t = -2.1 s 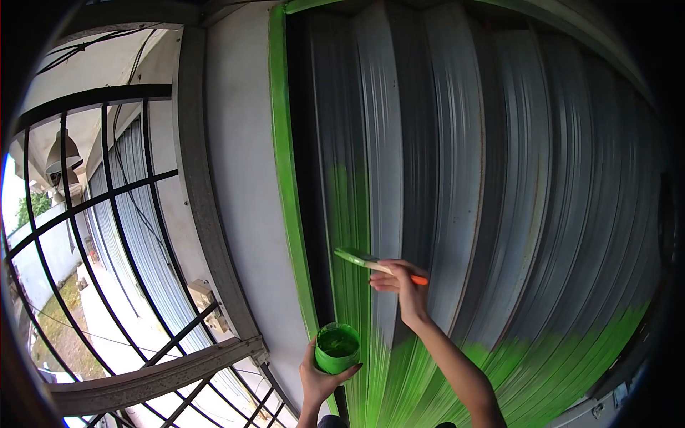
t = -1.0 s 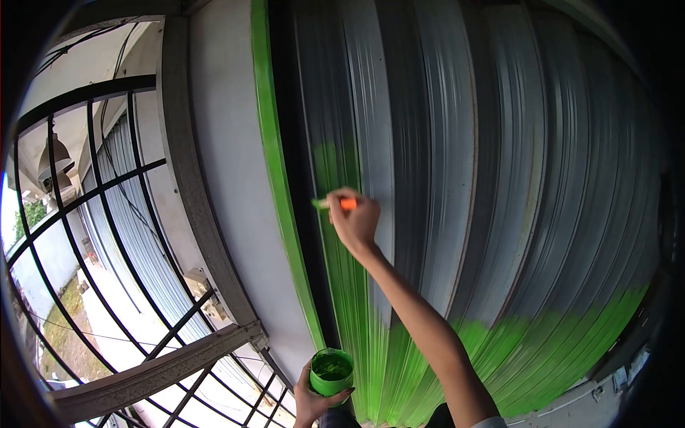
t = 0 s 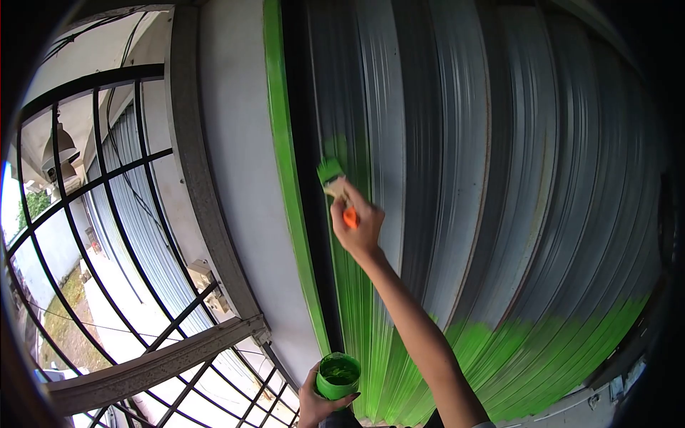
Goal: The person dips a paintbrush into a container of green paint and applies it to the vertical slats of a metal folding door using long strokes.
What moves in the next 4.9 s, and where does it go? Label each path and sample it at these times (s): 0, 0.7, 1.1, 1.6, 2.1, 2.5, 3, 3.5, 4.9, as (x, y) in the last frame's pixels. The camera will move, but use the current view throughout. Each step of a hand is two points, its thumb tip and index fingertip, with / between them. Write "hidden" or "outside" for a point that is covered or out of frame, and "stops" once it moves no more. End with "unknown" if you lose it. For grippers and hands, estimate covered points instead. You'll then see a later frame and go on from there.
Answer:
paintbrush with orange-tipped handle: (338, 190) (334, 182) (342, 291) (342, 185) (345, 262) (346, 207) (333, 210) (341, 272) (345, 306)
right hand: (338, 200)/(338, 188) (332, 194)/(332, 185) (342, 296)/(344, 294) (343, 192)/(339, 183) (341, 261)/(343, 262) (349, 214)/(346, 203) (331, 218)/(335, 218) (344, 281)/(345, 277) (346, 310)/(351, 309)

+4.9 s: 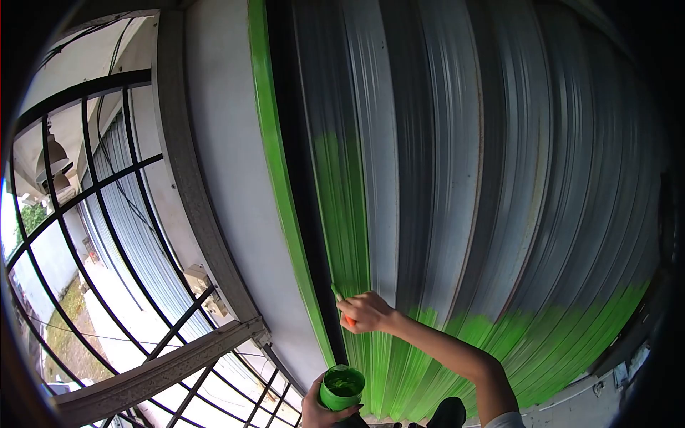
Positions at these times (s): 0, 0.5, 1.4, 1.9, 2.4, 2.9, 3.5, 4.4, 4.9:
paintbrush with orange-tipped handle: (342, 305) (330, 213) (339, 208) (365, 240) (364, 231) (359, 121) (366, 244) (367, 262) (351, 156)
small green paint container: (342, 387) (336, 350) (334, 367) (334, 374) (343, 378) stops
left hand: (361, 407)/(333, 377) (358, 372)/(323, 336) (354, 387)/(321, 351) (355, 396)/(325, 362) (362, 399)/(335, 370) stops
right hand: (344, 309)/(349, 307) (333, 232)/(329, 216) (344, 224)/(336, 206) (370, 228)/(363, 237) (370, 230)/(363, 234) (360, 115)/(354, 123) (362, 232)/(364, 244) (365, 253)/(366, 260) (355, 149)/(350, 160)

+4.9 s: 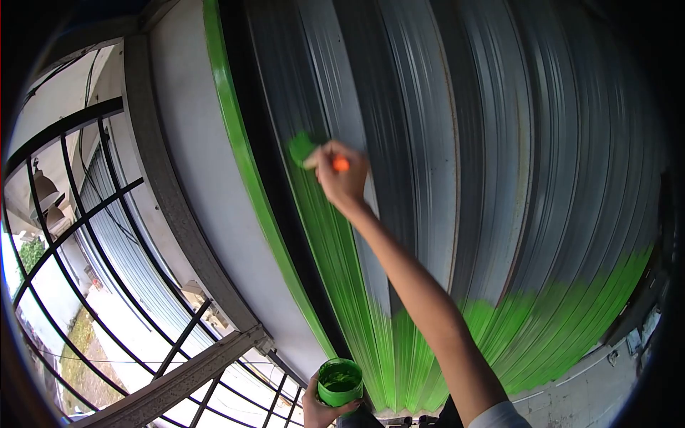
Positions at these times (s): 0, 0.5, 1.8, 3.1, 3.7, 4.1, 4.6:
paintbrush with orange-tipped handle: (318, 157) (350, 255) (412, 344) (400, 367) (396, 352) (372, 290) (339, 199)
small green paint container: (340, 382) (337, 387) (359, 371) (380, 378) (373, 370) (342, 327) (312, 248)
left hand: (360, 400)/(333, 373) (358, 405)/(332, 377) (376, 387)/(346, 354) (388, 396)/(369, 357) (387, 389)/(361, 351) (363, 347)/(326, 314) (335, 268)/(296, 237)
right hand: (321, 149)/(317, 161) (345, 245)/(347, 252) (426, 334)/(420, 340) (385, 365)/(402, 367) (388, 343)/(396, 348) (379, 294)/(372, 290) (342, 190)/(337, 187)

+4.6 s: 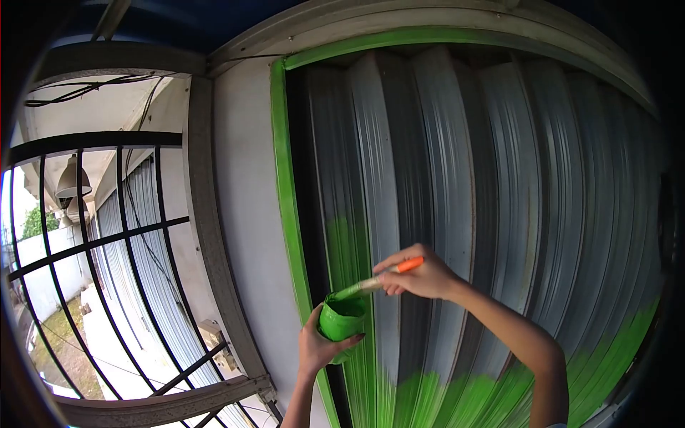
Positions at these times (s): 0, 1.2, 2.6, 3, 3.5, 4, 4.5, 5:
paintbrush with orange-tipped handle: (376, 281) (344, 128) (398, 408) (398, 413) (407, 392) (409, 394) (406, 420) (402, 338)
small green paint container: (342, 317) (338, 347) (370, 414) (373, 415) (370, 415) (375, 419) (370, 419) (358, 395)
left hand: (360, 336)/(328, 306) (353, 367)/(334, 341) outside/(368, 387) outside/(374, 390) outside/(363, 394) outside/(366, 400) outside/(360, 402) (374, 413)/(347, 383)
right hand: (379, 276)/(374, 271) (339, 126)/(342, 129) (399, 410)/(397, 406) (399, 417)/(399, 413) (406, 381)/(401, 390) (417, 376)/(412, 386) (405, 423)/(400, 415) (412, 341)/(406, 331)

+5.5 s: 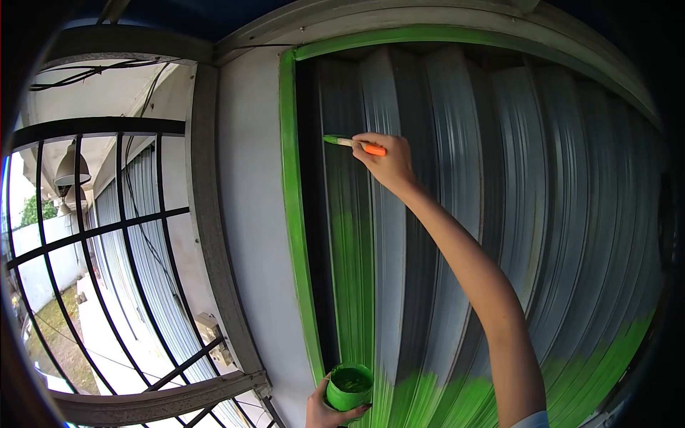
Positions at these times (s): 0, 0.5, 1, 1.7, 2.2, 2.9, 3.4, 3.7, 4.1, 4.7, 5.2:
paintbrush with orange-tipped handle: (352, 143) (361, 251) (349, 135) (332, 136) (342, 309) (339, 284) (349, 124) (350, 261) (334, 137) (346, 241) (335, 191)
small green paint container: (349, 387) (348, 394) (342, 398) (345, 400) (342, 411) (341, 416) stops
left hand: (368, 407)/(344, 378) (361, 414)/(339, 382) (356, 419)/(333, 384) (359, 422)/(336, 388) outside/(337, 403) outside/(335, 401) outside/(336, 402) stops
right hand: (353, 146)/(354, 142) (358, 255)/(363, 250) (342, 141)/(348, 139) (326, 137)/(335, 139) (340, 317)/(346, 313) (338, 285)/(346, 285) (344, 123)/(350, 126) (349, 269)/(356, 268) (329, 135)/(339, 138) (341, 240)/(352, 244) (329, 199)/(341, 198)

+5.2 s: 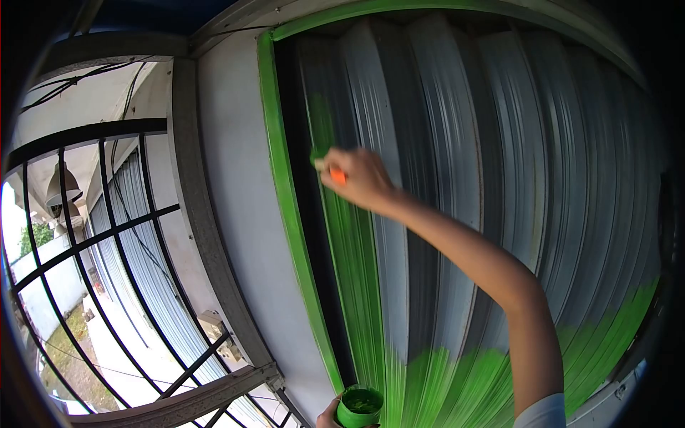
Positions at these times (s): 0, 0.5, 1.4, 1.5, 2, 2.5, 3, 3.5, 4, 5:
paintbrush with orange-tipped handle: (325, 167) (324, 129) (358, 136) (364, 100) (377, 260) (374, 184) (380, 328) (373, 281) (430, 351) (425, 411)
small green paint container: (360, 407) (360, 404) (369, 404) (370, 404) (373, 407) (369, 408) (371, 412) (372, 415) (363, 413) (393, 418)
left hand: (374, 426)/(350, 393) (374, 423)/(351, 392) (385, 423)/(363, 390) (385, 423)/(364, 391) (389, 426)/(367, 393) (382, 427)/(355, 396) outside/(365, 404) outside/(363, 406) outside/(347, 397) outside/(388, 394)
right hand: (320, 176)/(333, 174) (315, 126)/(330, 130) (350, 129)/(358, 134) (359, 101)/(363, 107) (374, 258)/(381, 260) (370, 185)/(374, 184) (377, 333)/(381, 329) (370, 289)/(369, 277) (439, 348)/(432, 348) (426, 415)/(427, 411)

